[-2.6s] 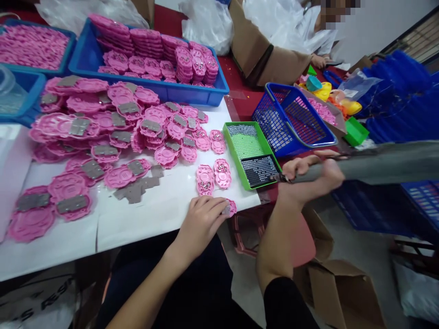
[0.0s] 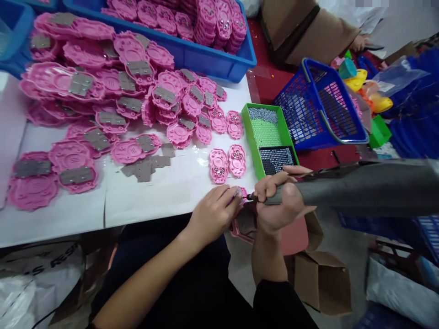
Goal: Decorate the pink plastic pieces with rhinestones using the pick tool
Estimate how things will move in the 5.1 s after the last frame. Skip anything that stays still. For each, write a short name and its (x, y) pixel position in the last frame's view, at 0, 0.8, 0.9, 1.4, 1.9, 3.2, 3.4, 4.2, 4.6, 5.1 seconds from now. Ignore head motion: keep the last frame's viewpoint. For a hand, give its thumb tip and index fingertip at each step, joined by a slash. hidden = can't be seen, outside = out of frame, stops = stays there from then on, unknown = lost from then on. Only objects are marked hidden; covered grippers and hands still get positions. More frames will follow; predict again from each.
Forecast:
gray electric screwdriver-like pick tool: (346, 189) (343, 190) (346, 182) (415, 151) (389, 136) (370, 170) (363, 171) (323, 162) (405, 178) (388, 133)
right hand: (286, 182)/(288, 172) (288, 203)/(278, 187) (300, 193)/(292, 178) (362, 142)/(356, 138) (340, 135)/(335, 131) (302, 171)/(297, 164) (293, 171)/(288, 165) (265, 175)/(263, 166) (354, 172)/(341, 164) (335, 131)/(332, 129)

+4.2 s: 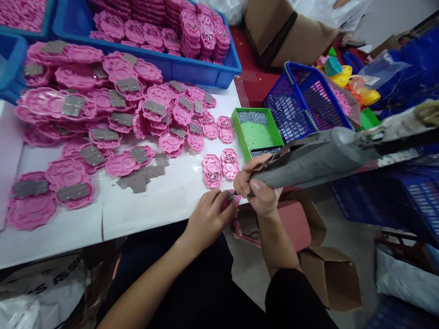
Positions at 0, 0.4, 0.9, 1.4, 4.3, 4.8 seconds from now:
gray electric screwdriver-like pick tool: (302, 163) (376, 173) (365, 129) (364, 129) (324, 181) (341, 193)
pink plastic piece with gray plate: (233, 200) (231, 199) (232, 204) (233, 206) hidden (234, 209)
left hand: (235, 208)/(237, 201) (236, 207)/(239, 199) (232, 204)/(240, 195) (232, 203)/(238, 196) (291, 199)/(309, 198) (228, 204)/(244, 200)
right hand: (251, 179)/(250, 169) (332, 170)/(322, 163) (318, 129)/(316, 128) (312, 131)/(312, 129) (313, 181)/(287, 168) (315, 186)/(300, 177)

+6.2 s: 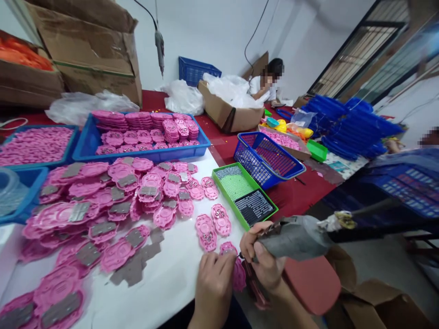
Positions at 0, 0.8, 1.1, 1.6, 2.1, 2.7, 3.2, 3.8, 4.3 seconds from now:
gray electric screwdriver-like pick tool: (285, 241) (289, 236) (288, 236) (282, 236) (290, 238) (298, 233) (295, 233) (294, 233) (279, 230)
right hand: (254, 240)/(253, 233) (259, 234)/(255, 229) (258, 235)/(256, 231) (255, 235)/(254, 229) (259, 233)/(257, 229) (260, 234)/(260, 227) (261, 233)/(262, 226) (257, 235)/(259, 229) (248, 241)/(246, 230)

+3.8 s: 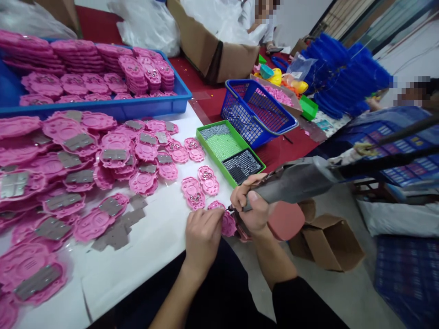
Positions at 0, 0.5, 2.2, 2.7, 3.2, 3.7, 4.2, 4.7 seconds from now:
gray electric screwdriver-like pick tool: (285, 186) (270, 184) hidden hidden (274, 199) (296, 198) (333, 201) (330, 199)
pink plastic piece with gray plate: (224, 219) (222, 220) hidden (220, 208) (222, 213) (223, 218) (222, 214) (222, 214)
right hand: (247, 190)/(248, 185) (237, 197)/(235, 187) unknown

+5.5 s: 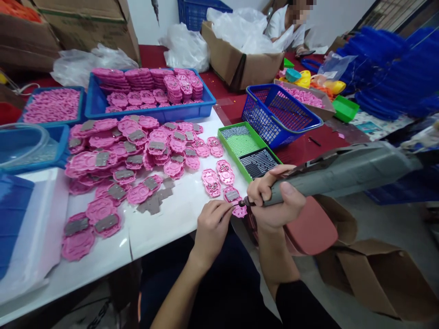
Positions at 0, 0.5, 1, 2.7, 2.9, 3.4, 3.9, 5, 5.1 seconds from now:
gray electric screwdriver-like pick tool: (329, 178) (319, 175) (287, 167) (311, 161) (317, 166) (327, 169) (327, 176) (308, 194) (313, 192)
pink plastic piece with gray plate: (235, 201) (235, 201) (236, 203) (234, 203) (236, 205) (220, 211) hidden hidden hidden
left hand: (233, 208)/(235, 206) (231, 208)/(234, 207) (249, 221)/(251, 223) (240, 224)/(242, 224) (238, 227)/(238, 227) (231, 235)/(233, 231) (121, 165)/(128, 161) (223, 221)/(228, 218) (225, 222)/(229, 219)
right hand: (282, 181)/(275, 174) (273, 178)/(267, 172) (250, 172)/(250, 169) (282, 167)/(277, 158) (284, 170)/(281, 161) (294, 175)/(291, 164) (293, 178)/(290, 168) (306, 198)/(284, 184) (306, 196)/(285, 185)

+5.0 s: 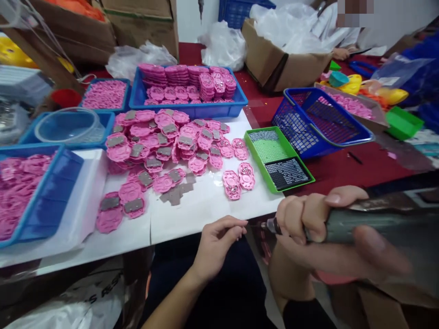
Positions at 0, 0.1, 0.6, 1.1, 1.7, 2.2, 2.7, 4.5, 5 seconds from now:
gray electric screwdriver-like pick tool: (377, 227) (386, 225) (399, 237) (384, 236) (360, 228) (350, 225) (359, 226) (346, 228) (368, 219)
left hand: (244, 228)/(248, 225) (246, 230)/(249, 227) (250, 230)/(254, 226) (250, 231)/(243, 210) (250, 228)/(251, 223) (249, 232)/(255, 216) (252, 244)/(260, 216) (180, 198)/(177, 188) (210, 218)/(222, 211)
right hand: (371, 230)/(340, 207) (373, 228)/(341, 208) (385, 236)/(357, 217) (380, 239)/(354, 216) (381, 232)/(350, 211) (372, 233)/(338, 211) (374, 229)/(345, 210) (363, 229)/(339, 205) (378, 222)/(356, 200)

